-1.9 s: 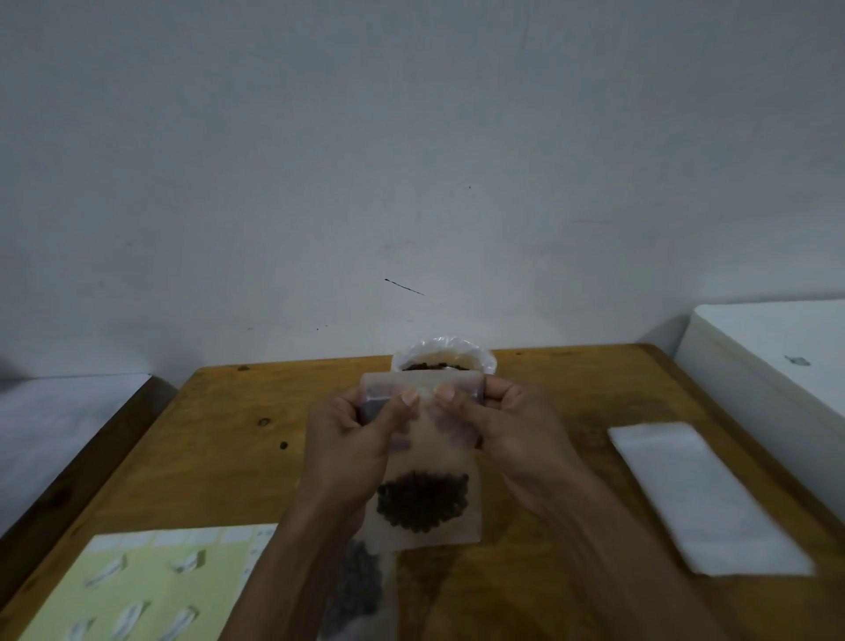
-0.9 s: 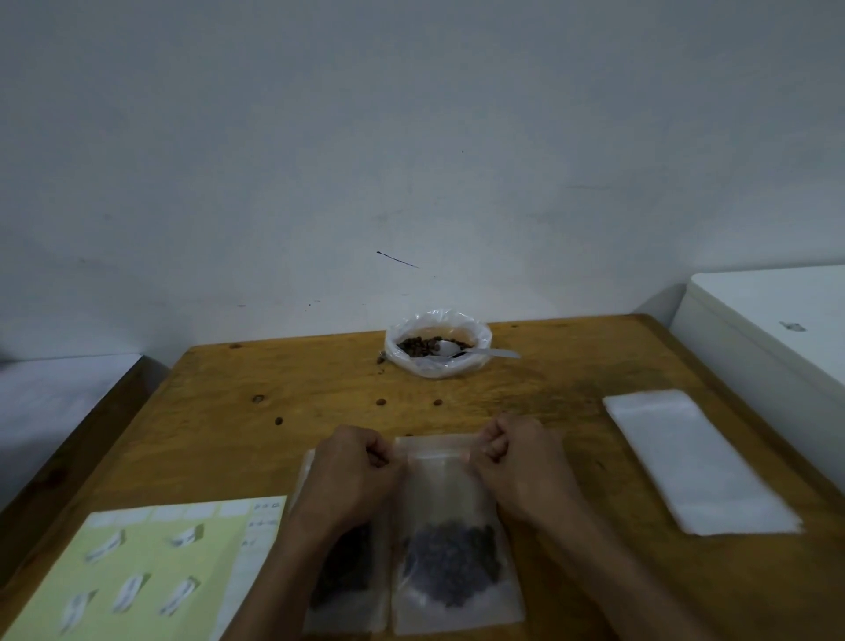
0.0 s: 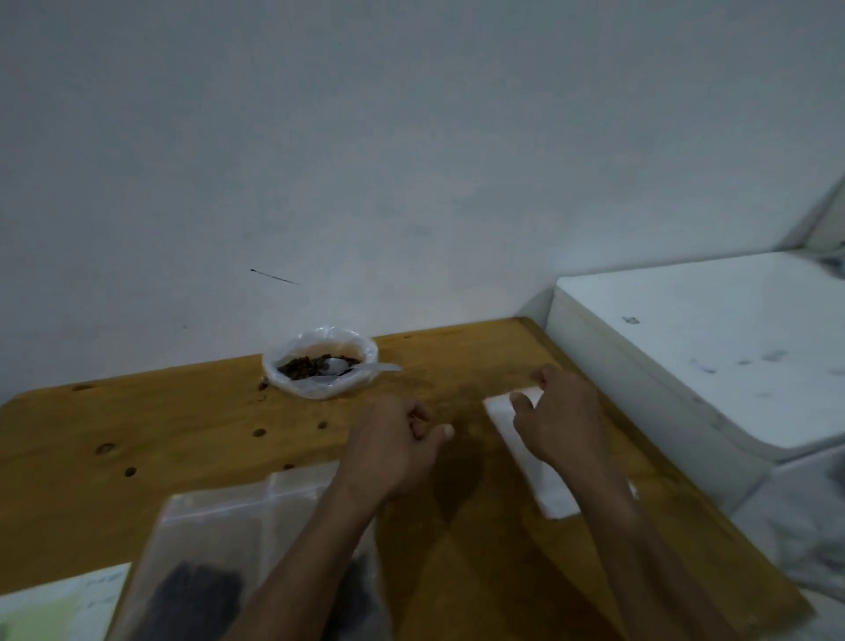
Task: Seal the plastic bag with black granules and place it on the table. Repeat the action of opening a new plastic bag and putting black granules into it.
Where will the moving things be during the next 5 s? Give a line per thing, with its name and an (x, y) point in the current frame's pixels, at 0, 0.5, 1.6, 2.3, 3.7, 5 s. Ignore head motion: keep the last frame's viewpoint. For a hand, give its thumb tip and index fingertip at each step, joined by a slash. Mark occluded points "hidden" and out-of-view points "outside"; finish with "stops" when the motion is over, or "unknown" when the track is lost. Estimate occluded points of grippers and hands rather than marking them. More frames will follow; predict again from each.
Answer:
translucent zip bag: (539, 460) (554, 449) (566, 415) (155, 412) (223, 411) (224, 399)
left hand: (446, 425)/(433, 429) (515, 426)/(505, 424) (501, 357)/(507, 372) (238, 329)/(245, 372) (256, 378)/(262, 410) (310, 438)/(257, 343)
right hand: (509, 391)/(528, 372) (541, 418)/(562, 388) (557, 361)/(559, 351) (247, 374)/(253, 373) (297, 364)/(293, 385) (272, 407)/(261, 391)

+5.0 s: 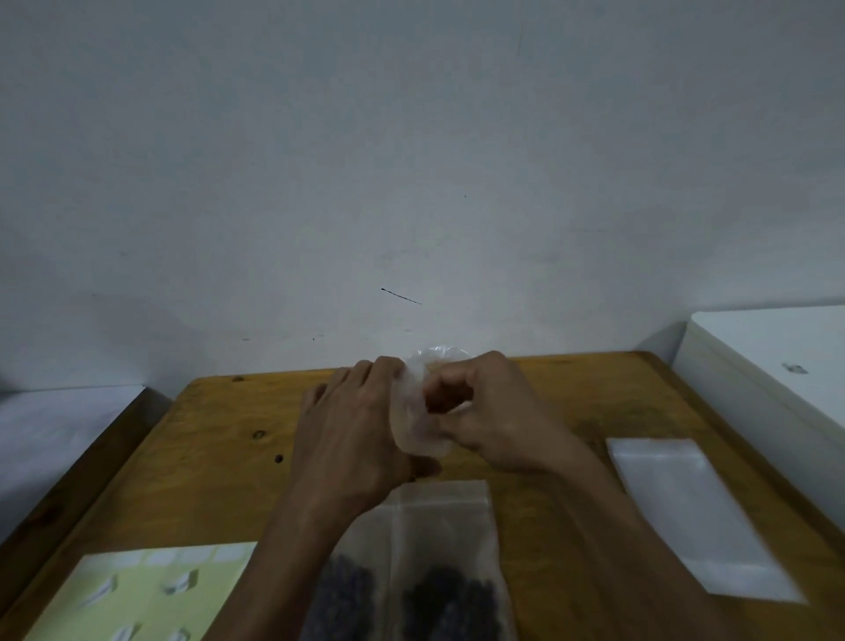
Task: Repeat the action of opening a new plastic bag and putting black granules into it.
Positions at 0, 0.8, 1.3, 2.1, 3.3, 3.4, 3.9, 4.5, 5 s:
translucent zip bag: (412, 416) (374, 417) (391, 429) (381, 427) (389, 427) (390, 427) (390, 428) (386, 426) (386, 421)
metal spoon: (467, 387) (467, 387) (478, 368) (468, 359) (480, 377) (474, 383) (477, 373) (456, 360) (478, 366)
left hand: (449, 457)/(404, 361) (417, 433)/(379, 371) (433, 454)/(399, 378) (430, 435)/(387, 372) (439, 427)/(394, 364) (439, 428)/(395, 364) (438, 428)/(393, 363) (434, 420)/(384, 362) (433, 419)/(383, 363)
right hand: (419, 422)/(412, 407) (488, 381)/(497, 384) (504, 351)/(496, 350) (524, 342)/(504, 348) (500, 370)/(488, 374) (511, 371)/(495, 390) (527, 363)/(506, 367) (507, 337)/(485, 346) (502, 358)/(490, 355)

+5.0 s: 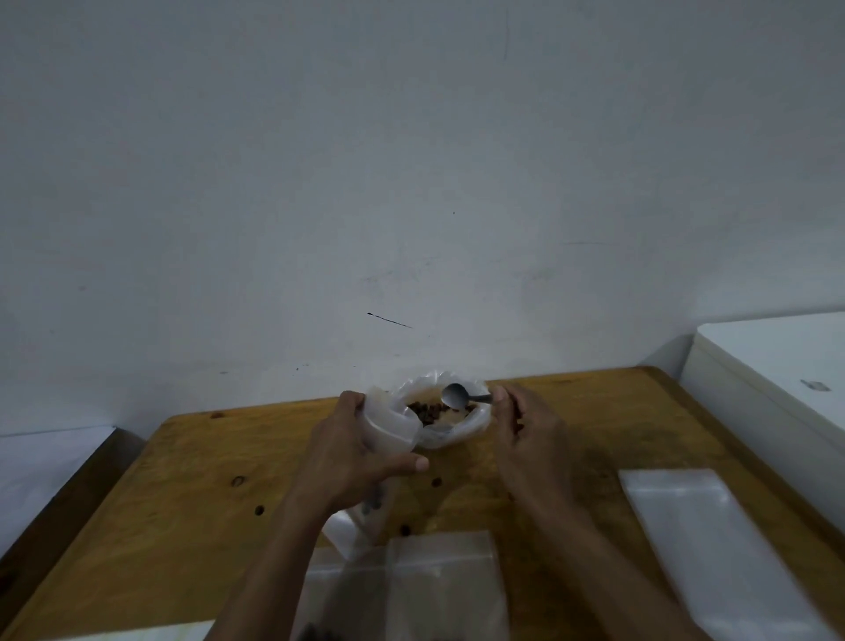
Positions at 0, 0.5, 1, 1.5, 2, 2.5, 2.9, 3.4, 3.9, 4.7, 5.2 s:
translucent zip bag: (376, 465) (378, 473) (376, 476) (375, 476) (378, 442) (376, 453) (359, 449) (394, 425) (403, 498) outside outside
metal spoon: (475, 398) (461, 420) (469, 392) (429, 394) (500, 374) (483, 408) (464, 417) stops
left hand: (428, 462)/(372, 397) (431, 469)/(379, 395) (427, 467)/(374, 396) (426, 455)/(370, 400) (432, 427)/(356, 376) (434, 436)/(352, 385) (411, 428)/(342, 379) (344, 382)/(356, 374) (377, 425)/(390, 420) (337, 493)/(359, 507) (294, 557)/(273, 584)
right hand: (501, 390)/(488, 386) (507, 408)/(487, 411) (525, 387)/(507, 389) (481, 375)/(461, 376) (583, 373)/(553, 369) (514, 405)/(497, 422) (487, 437)/(499, 372) (435, 411)/(430, 398) (419, 430)/(420, 409) (407, 487)/(399, 487) (353, 564)/(369, 574)

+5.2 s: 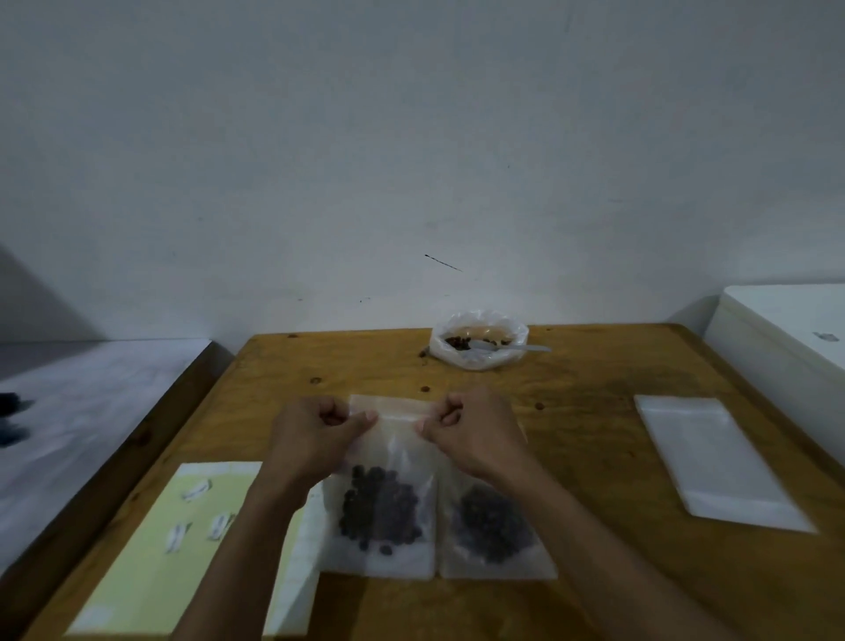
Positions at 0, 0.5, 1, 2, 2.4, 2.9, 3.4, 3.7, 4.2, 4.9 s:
translucent zip bag: (385, 489) (414, 468) stops
translucent zip bag: (717, 463) (717, 463) (717, 463) (722, 428) (584, 362) (480, 346) (477, 340) (487, 344) (489, 327) (475, 342)
left hand: (376, 413)/(361, 429) (427, 387)/(399, 371) (666, 407)/(649, 420) (657, 364)/(660, 382) (564, 284)/(544, 330) (470, 294)/(477, 322) (462, 303)/(470, 324) (480, 306)/(482, 336) (478, 335)/(477, 354) (512, 404)/(465, 291)
right hand: (419, 423)/(431, 429) (469, 403)/(480, 377) (705, 413)/(745, 402) (728, 356)/(723, 360) (596, 313)/(599, 319) (483, 315)/(471, 306) (473, 314)/(461, 308) (487, 316)/(477, 325) (515, 300)/(510, 304) (473, 328)/(464, 314)

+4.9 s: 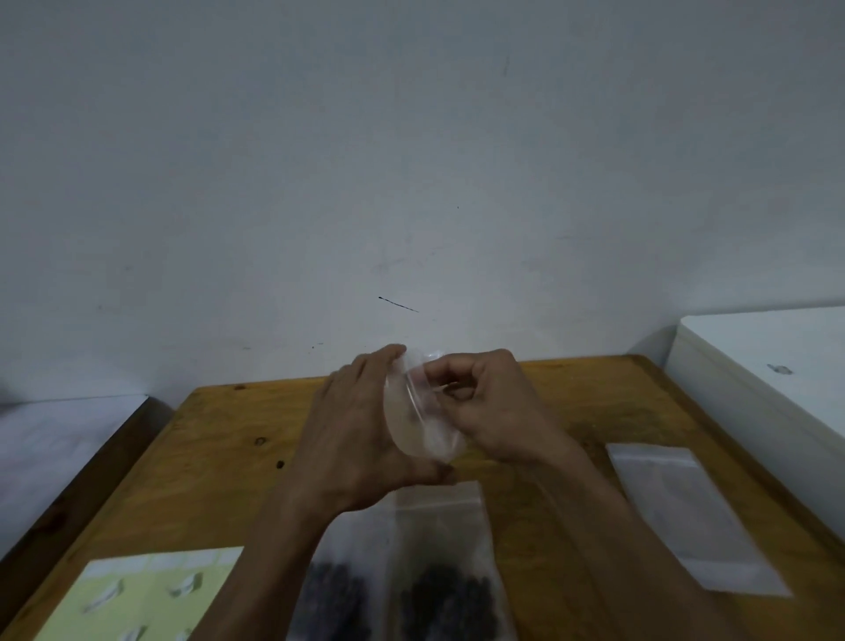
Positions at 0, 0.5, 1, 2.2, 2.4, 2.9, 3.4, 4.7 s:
translucent zip bag: (417, 412) (414, 414) (362, 417) (367, 444) (369, 446) (375, 445) stops
left hand: (461, 480)/(409, 348) (457, 453)/(415, 368) (409, 441)/(377, 370) (418, 428)/(396, 403) (420, 429)/(398, 403) (428, 426)/(402, 403) (429, 430)/(401, 399) (431, 434)/(393, 385)
right hand: (417, 392)/(408, 376) (408, 439)/(409, 396) (478, 389)/(507, 372) (449, 427)/(444, 406) (460, 448)/(455, 410) (450, 448)/(448, 421) (445, 461)/(441, 429) (484, 390)/(475, 387)

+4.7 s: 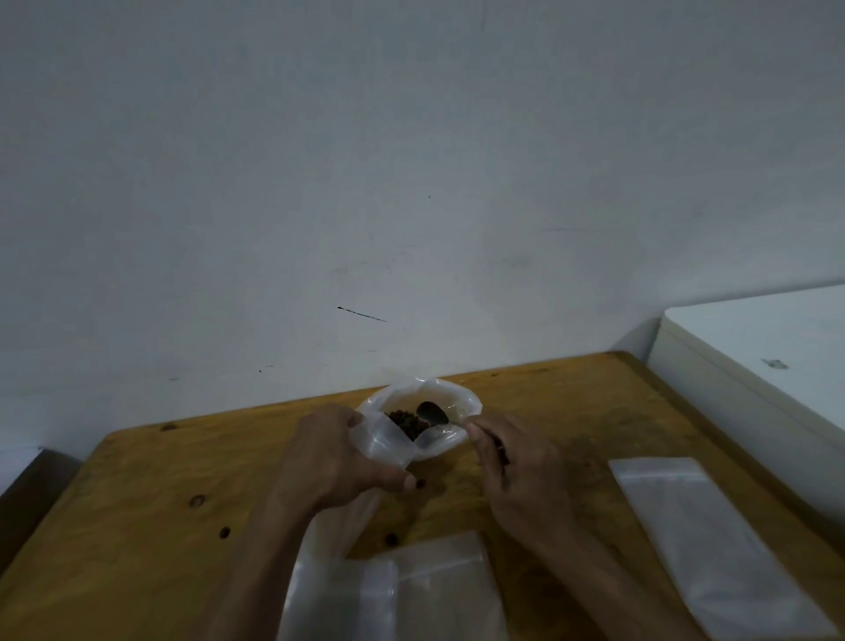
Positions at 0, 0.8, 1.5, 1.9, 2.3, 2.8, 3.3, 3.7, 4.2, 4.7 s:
translucent zip bag: (351, 500) (354, 505) (351, 509) (353, 511) (355, 510) (357, 502) (359, 484) (355, 473) (350, 486) (351, 493)
metal spoon: (449, 420) (451, 399) (445, 413) (441, 415) (453, 429) (469, 413) (466, 398) (434, 391) (462, 425) (449, 433)
plastic-lined bowl of granules: (425, 416) (414, 401) (413, 415) (413, 414) (424, 416) stops
left hand: (416, 480)/(364, 416) (419, 482)/(378, 440) (414, 478)/(372, 440) (416, 475)/(371, 435) (424, 479)/(372, 431) (427, 476)/(374, 417) (428, 475)/(367, 386) (415, 460)/(357, 383) (417, 477)/(369, 401) (418, 477)/(367, 412)
right hand: (478, 422)/(465, 415) (484, 438)/(459, 411) (458, 430)/(449, 419) (461, 420)/(451, 411) (489, 422)/(475, 418) (515, 401)/(497, 410) (517, 377)/(501, 391) (477, 382)/(455, 377) (480, 425)/(465, 419) (479, 427)/(460, 437)

